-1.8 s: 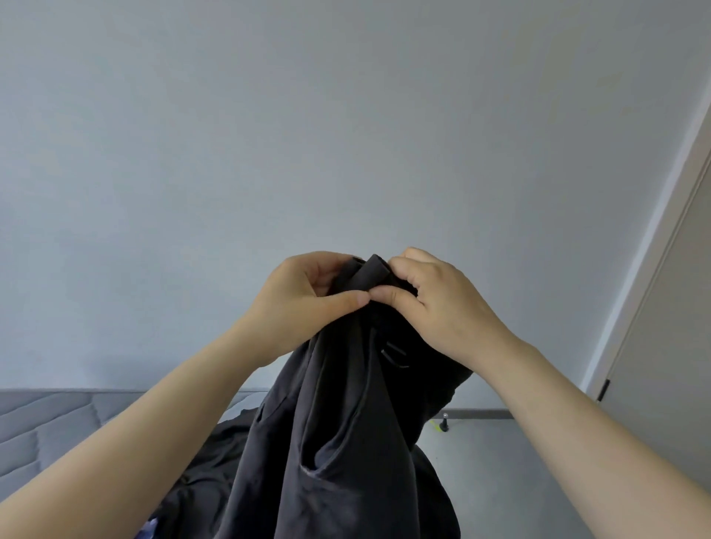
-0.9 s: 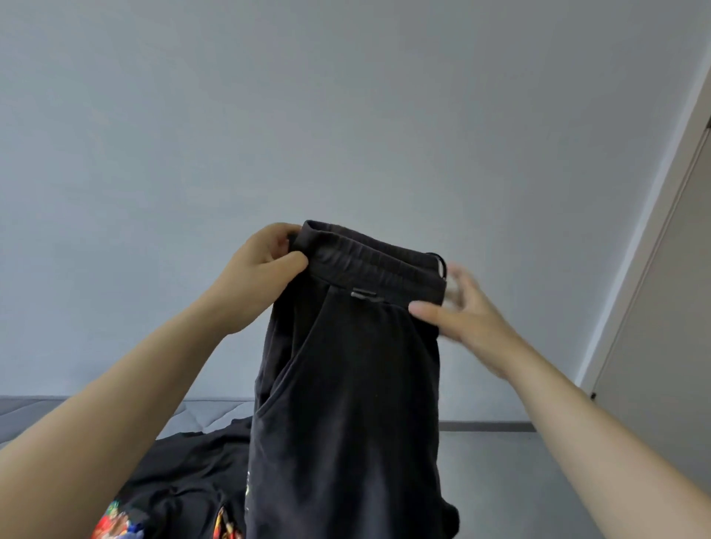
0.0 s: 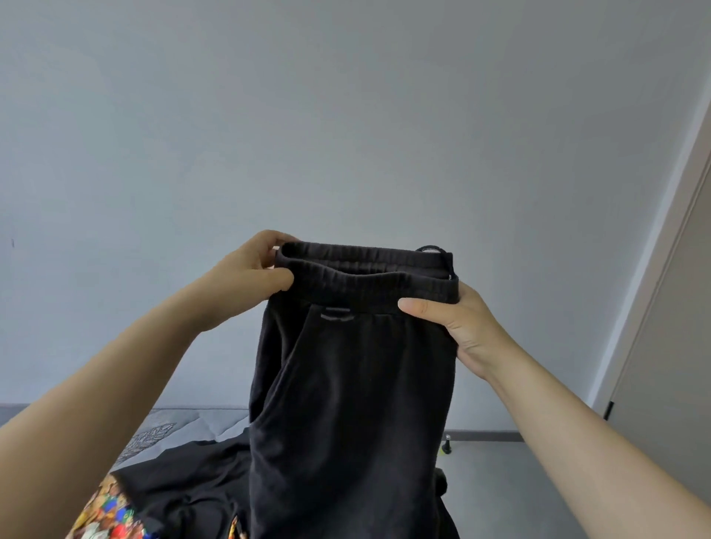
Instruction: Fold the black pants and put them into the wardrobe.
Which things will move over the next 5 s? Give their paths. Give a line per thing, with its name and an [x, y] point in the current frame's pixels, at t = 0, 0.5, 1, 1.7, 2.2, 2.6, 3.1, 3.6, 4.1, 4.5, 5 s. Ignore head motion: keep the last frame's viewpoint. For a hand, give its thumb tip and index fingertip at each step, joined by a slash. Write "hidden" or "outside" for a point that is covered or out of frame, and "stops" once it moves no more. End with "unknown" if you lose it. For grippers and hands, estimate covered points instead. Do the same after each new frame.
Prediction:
black pants: [353, 406] [373, 426] [345, 447] [331, 429] [331, 422] [403, 417] [438, 517] outside outside outside outside
left hand: [289, 284]/[308, 251] [341, 341]/[337, 318] [365, 331]/[357, 314] [342, 298]/[339, 282] [333, 298]/[331, 285] [345, 303]/[340, 292] [308, 366]/[306, 360] outside outside outside [194, 507]/[175, 507]
right hand: [401, 305]/[400, 280] [374, 323]/[368, 297] [390, 332]/[387, 314] [411, 444]/[417, 444] [404, 436]/[396, 454] [534, 380]/[522, 387] [554, 371]/[568, 402] [277, 453]/[278, 472] [203, 482]/[208, 463] outside outside

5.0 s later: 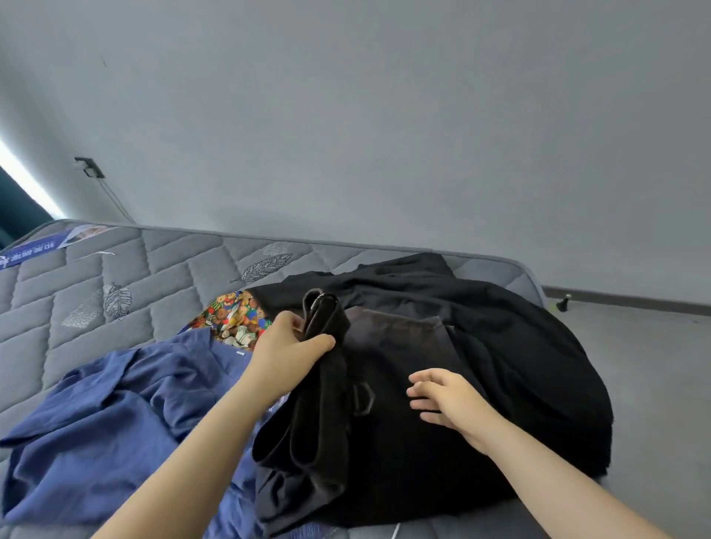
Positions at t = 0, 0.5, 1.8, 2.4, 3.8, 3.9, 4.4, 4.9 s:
black pants: [372, 433] [380, 423] [461, 411] outside hidden hidden hidden hidden
left hand: [330, 333]/[311, 330] [351, 379]/[359, 375] [396, 373]/[396, 346] outside unknown
right hand: [417, 384]/[408, 380] [415, 400]/[427, 393] [528, 378]/[540, 356] outside unknown

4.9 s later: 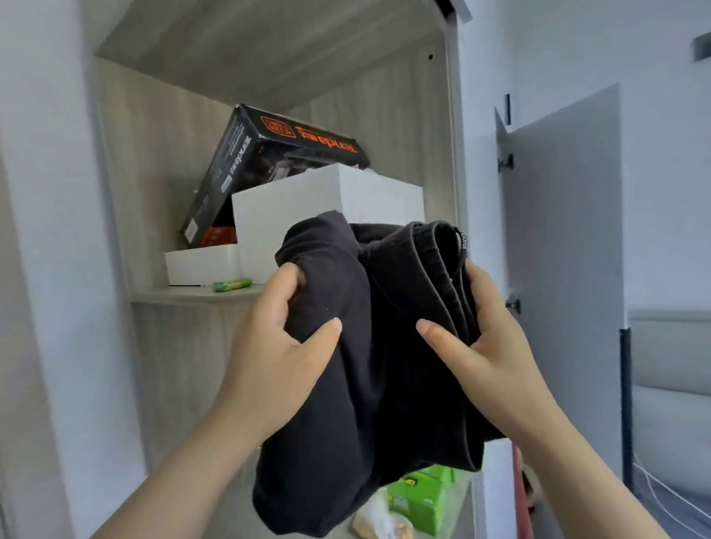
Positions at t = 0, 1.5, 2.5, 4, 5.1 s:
black pants: [372, 361] [614, 299] [586, 280] [500, 227] [454, 250]
left hand: [340, 320]/[339, 287] [595, 277]/[589, 261] [569, 272]/[565, 258] [477, 222]/[478, 214] [454, 254]/[437, 248]
right hand: [421, 322]/[445, 251] [659, 287]/[682, 243] [605, 271]/[616, 240] [501, 214]/[502, 196] [454, 252]/[448, 249]

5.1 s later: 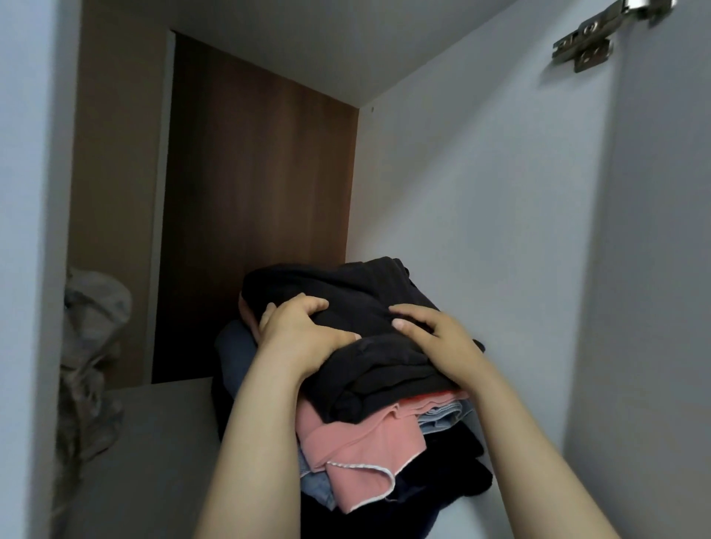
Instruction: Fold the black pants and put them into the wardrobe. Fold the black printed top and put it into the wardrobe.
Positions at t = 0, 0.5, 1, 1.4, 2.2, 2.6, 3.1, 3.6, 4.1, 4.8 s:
left hand: [359, 334]/[328, 299] [379, 333]/[364, 304] [462, 466]/[446, 399] outside unknown
right hand: [392, 324]/[386, 309] [431, 336]/[419, 330] [551, 501]/[547, 450] outside unknown

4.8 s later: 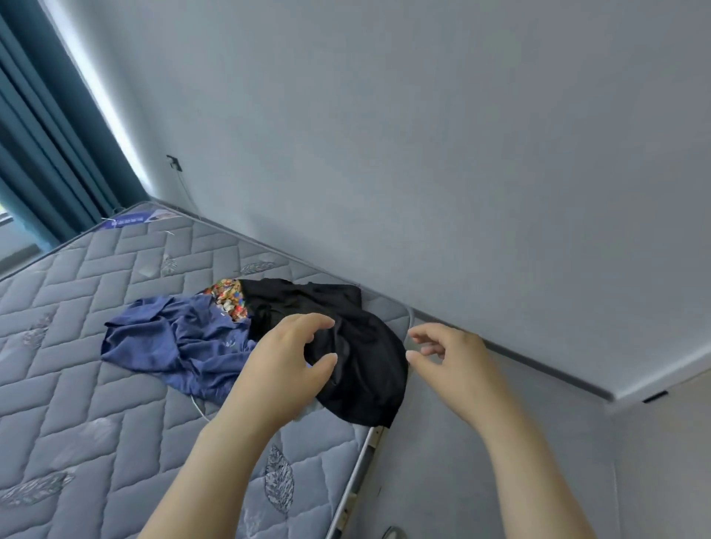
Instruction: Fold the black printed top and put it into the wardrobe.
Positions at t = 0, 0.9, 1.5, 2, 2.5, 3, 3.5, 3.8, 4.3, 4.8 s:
black top with teddy bear print: [339, 339] [339, 339] [339, 339] [328, 347] [321, 348] [306, 355] [296, 357] [295, 355] [287, 357] [298, 351]
left hand: [332, 350]/[335, 316] [389, 359]/[392, 348] [327, 389]/[336, 377] [315, 388]/[324, 363] [306, 396]/[298, 389] [296, 369]/[276, 340] [259, 396]/[253, 384] [262, 377]/[253, 373] [230, 371]/[231, 354] [271, 352]/[264, 348]
right hand: [409, 354]/[404, 332] [433, 364]/[431, 357] [353, 401]/[359, 392] [341, 395]/[341, 387] [320, 408]/[328, 381] [312, 411]/[319, 418] [294, 392]/[306, 389] [284, 381]/[310, 361] [257, 372]/[260, 379] [329, 396]/[332, 403]

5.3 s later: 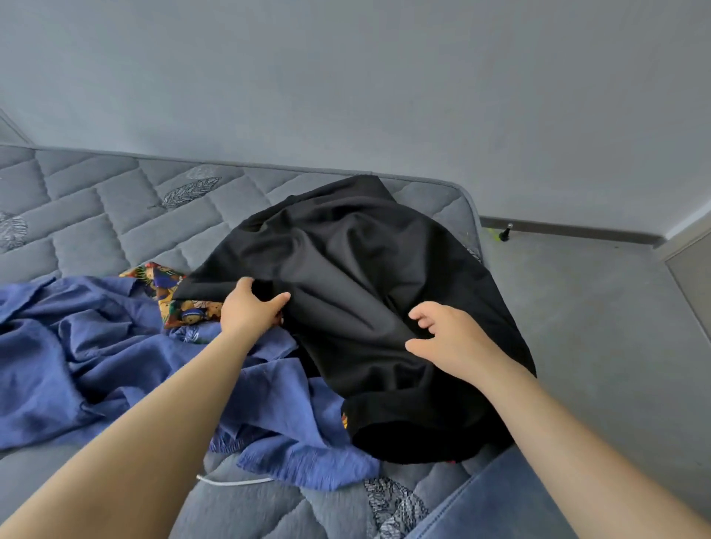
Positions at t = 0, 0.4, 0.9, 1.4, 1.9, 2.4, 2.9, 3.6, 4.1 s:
black top with teddy bear print: [361, 295] [380, 291] [418, 306] [402, 285] [428, 312] [423, 308] [423, 309] [427, 316] [434, 316]
left hand: [286, 292]/[260, 288] [300, 284]/[289, 291] [374, 306]/[355, 251] [336, 294]/[327, 298] [377, 331]/[380, 277] [357, 326]/[365, 279] [367, 298]/[371, 286] [430, 245]/[454, 225] [432, 231]/[453, 201]
right hand: [408, 341]/[409, 316] [341, 324]/[348, 307] [498, 334]/[491, 327] [404, 299]/[428, 307] [495, 365]/[497, 333] [484, 349]/[467, 349] [465, 355]/[463, 344] [416, 310]/[437, 280] [457, 295]/[456, 296]

